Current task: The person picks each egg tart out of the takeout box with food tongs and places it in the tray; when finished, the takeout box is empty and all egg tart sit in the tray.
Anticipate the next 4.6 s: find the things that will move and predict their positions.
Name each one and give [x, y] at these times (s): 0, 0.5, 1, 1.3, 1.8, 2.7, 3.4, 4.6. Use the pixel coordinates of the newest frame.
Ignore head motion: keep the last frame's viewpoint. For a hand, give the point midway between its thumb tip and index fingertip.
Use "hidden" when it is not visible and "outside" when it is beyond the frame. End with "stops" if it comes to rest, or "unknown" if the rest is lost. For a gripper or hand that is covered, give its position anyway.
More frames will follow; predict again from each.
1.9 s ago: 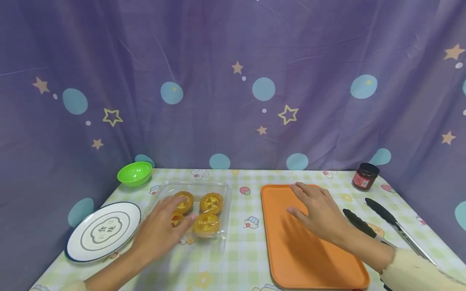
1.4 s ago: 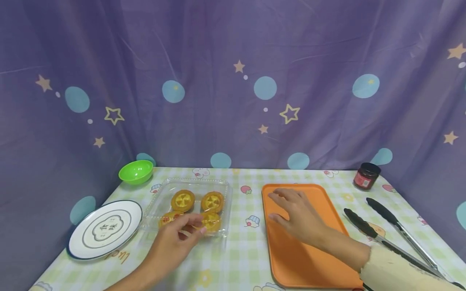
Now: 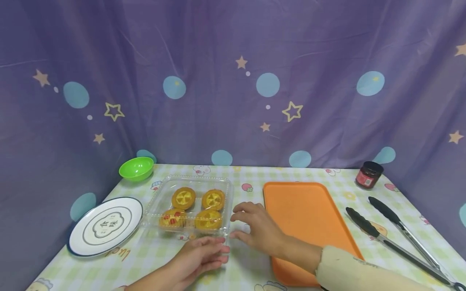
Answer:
left hand: [218, 243] [221, 237] [222, 235] [223, 235] [223, 235] [222, 234] [221, 239] [220, 233]
right hand: [225, 230] [220, 233] [221, 233] [222, 232] [221, 233] [221, 232] [217, 225] [218, 173]

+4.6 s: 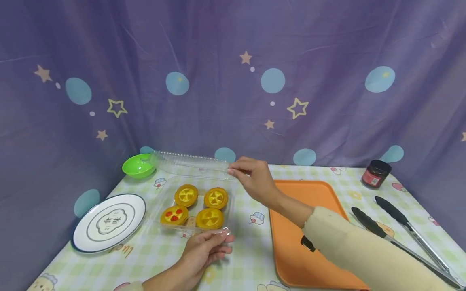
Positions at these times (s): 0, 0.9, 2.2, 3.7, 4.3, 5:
clear plastic hinged takeout box: [195, 196] [198, 190] stops
left hand: [223, 233] [225, 233] [225, 233] [220, 241] [166, 202] [136, 207]
right hand: [221, 172] [230, 141] [230, 131] [267, 168] [326, 189] unknown

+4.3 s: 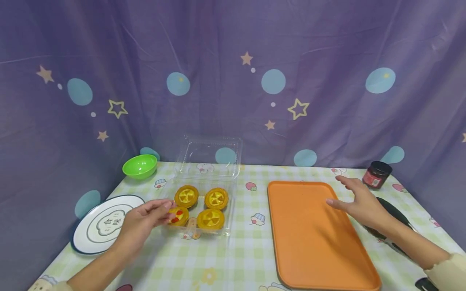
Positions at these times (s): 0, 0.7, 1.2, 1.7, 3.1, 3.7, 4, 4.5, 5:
black-tipped metal food tongs: [405, 237] [405, 237] hidden hidden [368, 198] [332, 185] [315, 182] [290, 186] [274, 187]
left hand: [167, 202] [137, 207] [146, 215] stops

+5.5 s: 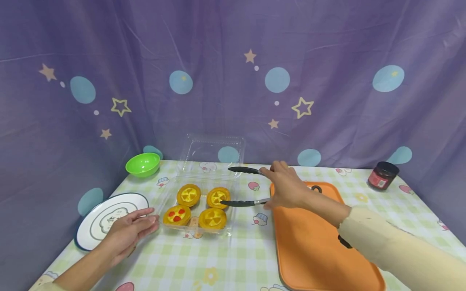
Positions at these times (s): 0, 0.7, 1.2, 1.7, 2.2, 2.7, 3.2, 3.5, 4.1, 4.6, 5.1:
black-tipped metal food tongs: [267, 188] [260, 186] [256, 185] [251, 189] [250, 193] [248, 195] [243, 195] [240, 197] [237, 201] stops
egg tart with yellow fruit pieces: [218, 198] [218, 198] [218, 198] [218, 198] [218, 198] [216, 199] [213, 198] [213, 198] [211, 197] [209, 196] [207, 191]
right hand: [256, 190] [249, 189] [244, 188] [240, 192] [241, 201] [236, 202] [229, 201] [227, 206] [225, 210] [224, 207] [225, 205]

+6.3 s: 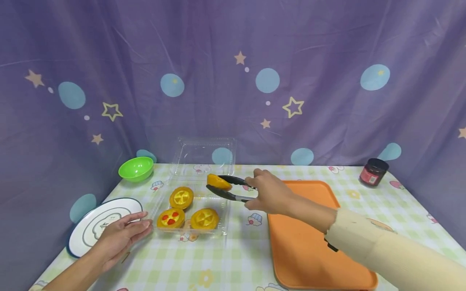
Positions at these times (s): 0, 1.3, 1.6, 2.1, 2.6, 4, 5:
black-tipped metal food tongs: [251, 192] [318, 201] [320, 204] [320, 206] [317, 206] [274, 192] [246, 197]
egg tart with yellow fruit pieces: [219, 183] [289, 190] [292, 193] [290, 194] [282, 200] stops
right hand: [242, 195] [309, 205] [310, 207] [311, 210] [309, 211] [267, 193] [233, 200]

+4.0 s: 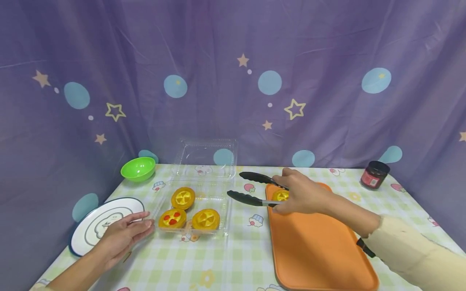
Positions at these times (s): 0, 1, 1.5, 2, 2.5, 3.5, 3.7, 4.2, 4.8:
black-tipped metal food tongs: [275, 193] [247, 198] [238, 202] [235, 204] [234, 206] [235, 201] [238, 199] [248, 188] [282, 178]
egg tart with yellow fruit pieces: [206, 220] [206, 220] [206, 220] [204, 218] [203, 218] [202, 210] [205, 206] [213, 191] [245, 177]
right hand: [268, 194] [235, 200] [228, 206] [225, 209] [225, 212] [224, 204] [227, 202] [238, 189] [272, 178]

